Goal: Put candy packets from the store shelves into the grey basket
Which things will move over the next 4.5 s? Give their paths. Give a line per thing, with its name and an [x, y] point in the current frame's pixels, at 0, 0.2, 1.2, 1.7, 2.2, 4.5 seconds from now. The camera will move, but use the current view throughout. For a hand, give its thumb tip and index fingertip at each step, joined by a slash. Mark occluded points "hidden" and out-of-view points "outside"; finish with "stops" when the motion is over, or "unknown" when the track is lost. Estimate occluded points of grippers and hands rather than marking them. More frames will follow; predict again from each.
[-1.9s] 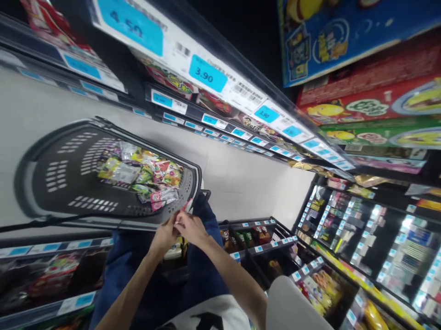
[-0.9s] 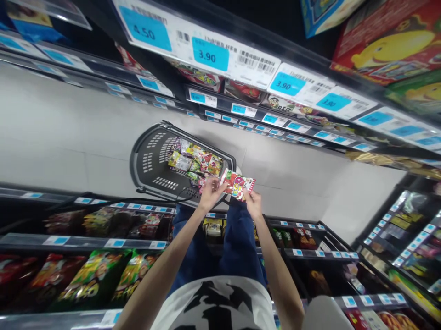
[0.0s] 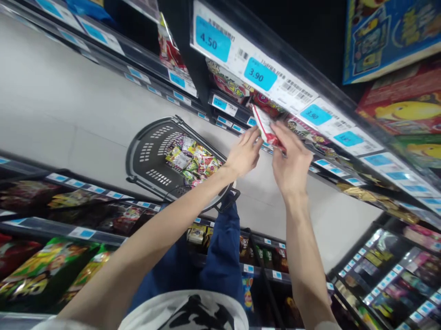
red and white candy packet: [266, 127] [262, 114] [263, 98] [264, 97] [261, 100] hidden
pink candy packet: [201, 186] [201, 186] [201, 186] [201, 186] [201, 186] [165, 222]
left hand: [256, 152]/[265, 139] [264, 144]/[272, 129] [276, 123]/[274, 112] [269, 125]/[270, 112] [250, 157]/[256, 138] [158, 228]/[157, 220]
right hand: [280, 146]/[269, 125] [276, 126]/[265, 108] unknown

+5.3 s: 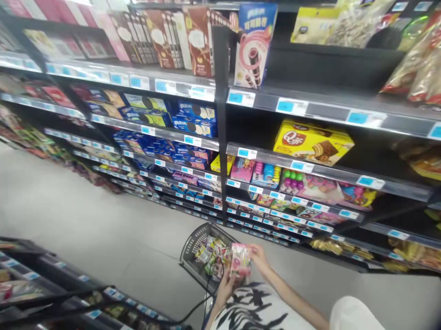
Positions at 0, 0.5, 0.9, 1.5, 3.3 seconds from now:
pink candy packet: [240, 259] [256, 261] [261, 255] [252, 257] [244, 252]
left hand: [237, 273]/[237, 269] [248, 276]/[242, 265] [252, 271]/[246, 254] [241, 264]/[241, 260] unknown
right hand: [246, 251]/[246, 249] [257, 249]/[256, 245] [262, 245]/[262, 243] [258, 244]/[254, 247] [244, 248]/[243, 248]

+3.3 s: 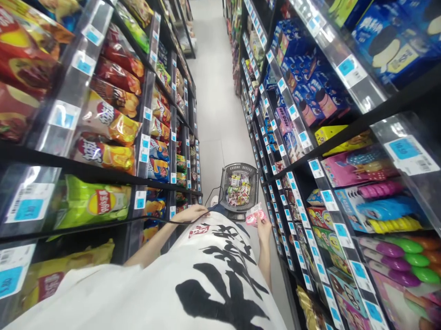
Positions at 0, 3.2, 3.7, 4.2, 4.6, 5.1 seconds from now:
right hand: [257, 214]/[257, 213] [211, 188]/[209, 193] [219, 202]/[217, 204] [237, 205]/[239, 204] [236, 198]/[238, 199] [231, 198]/[231, 201]

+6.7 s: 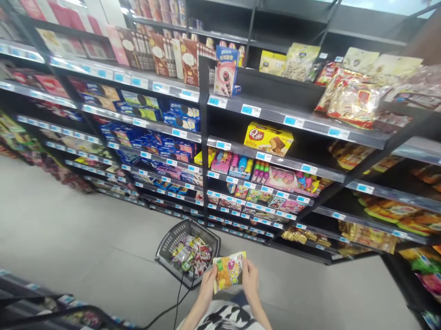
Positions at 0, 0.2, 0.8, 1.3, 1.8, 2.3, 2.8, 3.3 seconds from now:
yellow candy packet: [229, 270] [233, 266] [247, 287] [255, 272] [242, 268] [241, 265] [233, 266] [240, 269]
left hand: [217, 263]/[225, 267] [221, 259]/[229, 263] [247, 314]/[250, 305] [247, 289]/[248, 292] unknown
right hand: [243, 259]/[241, 270] [248, 254]/[246, 266] [244, 265]/[243, 274] [264, 252]/[262, 261] [256, 247]/[256, 259] [242, 253]/[241, 253] [246, 248]/[251, 236] [243, 252]/[250, 240]

